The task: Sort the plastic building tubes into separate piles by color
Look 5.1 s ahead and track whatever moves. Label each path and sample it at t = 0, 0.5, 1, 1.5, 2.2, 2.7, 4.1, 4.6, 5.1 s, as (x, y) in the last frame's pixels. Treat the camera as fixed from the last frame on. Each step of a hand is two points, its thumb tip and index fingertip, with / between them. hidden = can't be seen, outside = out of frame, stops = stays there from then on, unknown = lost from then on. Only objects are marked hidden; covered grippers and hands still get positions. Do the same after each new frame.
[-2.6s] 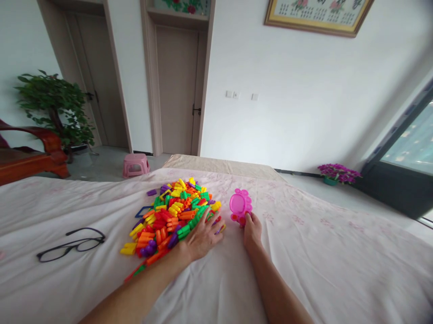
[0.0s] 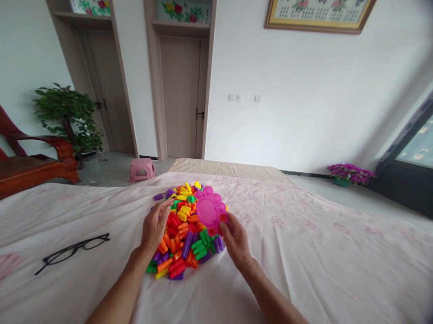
pink plastic toy plate: (209, 211) (144, 204) (133, 210) (122, 217) stops
green tube block: hidden hidden (219, 223) (233, 218) (247, 208) hidden (250, 204) (252, 201) (252, 201)
left hand: (169, 208)/(173, 203) (147, 205)/(144, 214) unknown
right hand: (222, 223)/(221, 214) (221, 232)/(216, 219) (220, 228)/(215, 220) (233, 218)/(235, 211) (247, 211)/(247, 205) (245, 204)/(242, 200) (253, 211)/(248, 210) (225, 212)/(222, 213) (207, 245)/(206, 230)

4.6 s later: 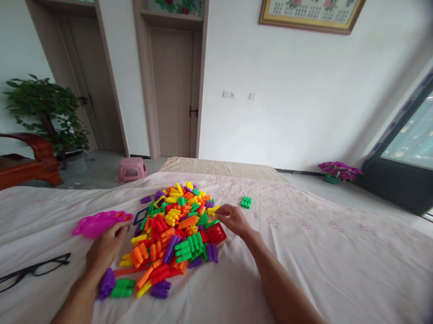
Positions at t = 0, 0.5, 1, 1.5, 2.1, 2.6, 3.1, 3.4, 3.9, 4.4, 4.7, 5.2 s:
green tube block: (196, 241) (196, 241) (241, 204) (247, 200) stops
green tube block: (183, 251) (183, 251) (183, 251) (183, 251) (188, 254) (218, 206) (250, 207) (247, 207) (241, 209) stops
green tube block: hidden hidden (195, 251) (195, 251) (195, 251) (195, 251) (195, 251) (195, 251) (194, 251) (229, 207) (242, 206) (247, 210)
right hand: (218, 215)/(215, 216) (197, 253)/(197, 235) (242, 204)/(244, 204) (247, 206)/(249, 200) (187, 273)/(188, 248) (216, 214)/(219, 206) (256, 211)/(257, 203) (233, 209)/(231, 208) (195, 266)/(195, 245) (229, 211)/(232, 204) (249, 208)/(250, 201) (211, 228)/(211, 223)

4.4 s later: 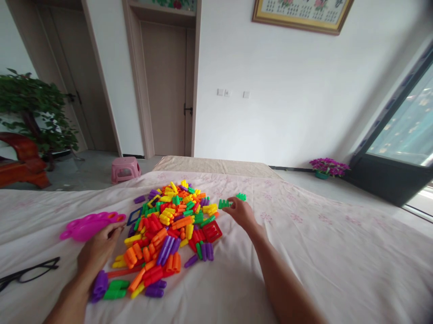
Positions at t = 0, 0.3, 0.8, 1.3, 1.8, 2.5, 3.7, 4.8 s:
green tube block: (224, 204) (237, 203) (242, 207) (242, 207) (242, 207) hidden hidden hidden
green tube block: (207, 221) (207, 221) (207, 221) (206, 224) (205, 226) (224, 206) (235, 200) (235, 200)
single green tube: hidden hidden hidden hidden hidden (212, 218) (212, 218) (214, 207)
right hand: (224, 208)/(227, 201) (243, 204)/(245, 198) (206, 226)/(206, 221) (213, 225)/(207, 221) (213, 228)/(209, 222) (226, 208)/(226, 207) (217, 220)/(215, 217) (218, 210)/(213, 208)

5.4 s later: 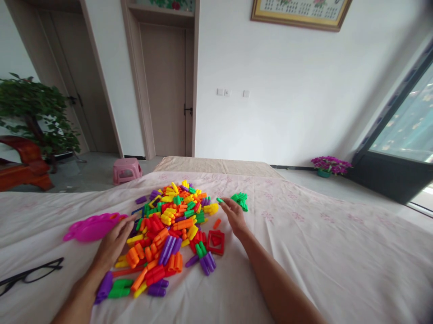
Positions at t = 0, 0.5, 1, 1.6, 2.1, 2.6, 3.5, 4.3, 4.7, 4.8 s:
single green tube: (221, 201) (239, 200) hidden hidden hidden hidden hidden hidden hidden hidden
yellow tube block: (213, 208) (213, 208) (213, 209) (236, 199) (264, 204) (262, 200) stops
yellow tube block: hidden hidden hidden (215, 207) (215, 207) (215, 207) (215, 210) (260, 204) (259, 198) (259, 198)
right hand: (222, 203)/(219, 201) (247, 199)/(249, 196) (217, 213)/(212, 203) (238, 200)/(237, 198) (268, 205)/(271, 200) (221, 210)/(216, 202) (218, 214)/(215, 208) (266, 209)/(265, 202) (259, 209)/(256, 202) (258, 207)/(255, 200)

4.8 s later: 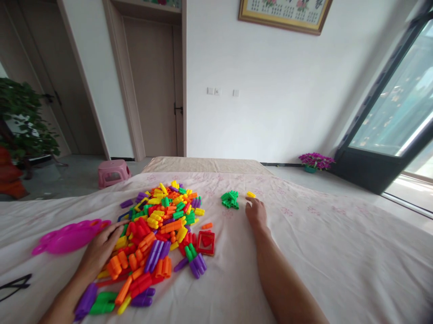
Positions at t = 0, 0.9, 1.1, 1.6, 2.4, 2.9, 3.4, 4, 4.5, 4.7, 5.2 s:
small yellow tube piece: (200, 211) (204, 208) (229, 195) (233, 194) (242, 191) stops
single yellow tube: hidden hidden hidden hidden (205, 215) (253, 202) stops
green tube block: hidden hidden (191, 218) (191, 218) (191, 218) (191, 218) (191, 218) (191, 218) (190, 218) (201, 202) (215, 200)
left hand: (123, 227)/(128, 221) (121, 225)/(126, 221) (119, 222)/(124, 218) (116, 220)/(124, 216) (118, 220)/(126, 219) stops
right hand: (249, 204)/(246, 198) (206, 209)/(205, 208) (231, 196)/(232, 195) (232, 198)/(230, 197) (211, 215)/(209, 214) (253, 201)/(254, 199) (246, 204)/(242, 194) (219, 203)/(216, 202) (192, 220)/(188, 215) (206, 203)/(203, 203) (224, 200)/(222, 197)

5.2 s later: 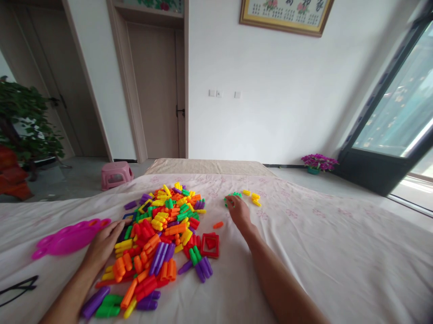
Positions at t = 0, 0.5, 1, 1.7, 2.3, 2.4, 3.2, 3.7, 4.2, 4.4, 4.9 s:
green tube block: (219, 202) (231, 199) hidden hidden hidden hidden hidden hidden hidden hidden hidden
single yellow tube: (201, 212) (202, 212) (217, 200) (236, 203) (254, 206) (254, 206) (254, 206) hidden hidden hidden hidden
purple tube block: (200, 205) (200, 205) (200, 205) (200, 205) (200, 207) (200, 207) (268, 199) (280, 206) stops
green tube block: hidden hidden hidden hidden (202, 203) (202, 203) (202, 203) (202, 203) (202, 203) (201, 204) (234, 192)
right hand: (228, 202)/(226, 199) (203, 215)/(201, 210) (220, 202)/(218, 199) (241, 200)/(236, 195) (207, 216)/(199, 210) (207, 217)/(198, 211) (269, 202)/(269, 200) (260, 212)/(253, 208) (228, 206)/(222, 201) (208, 208)/(202, 199) (236, 194)/(236, 191)

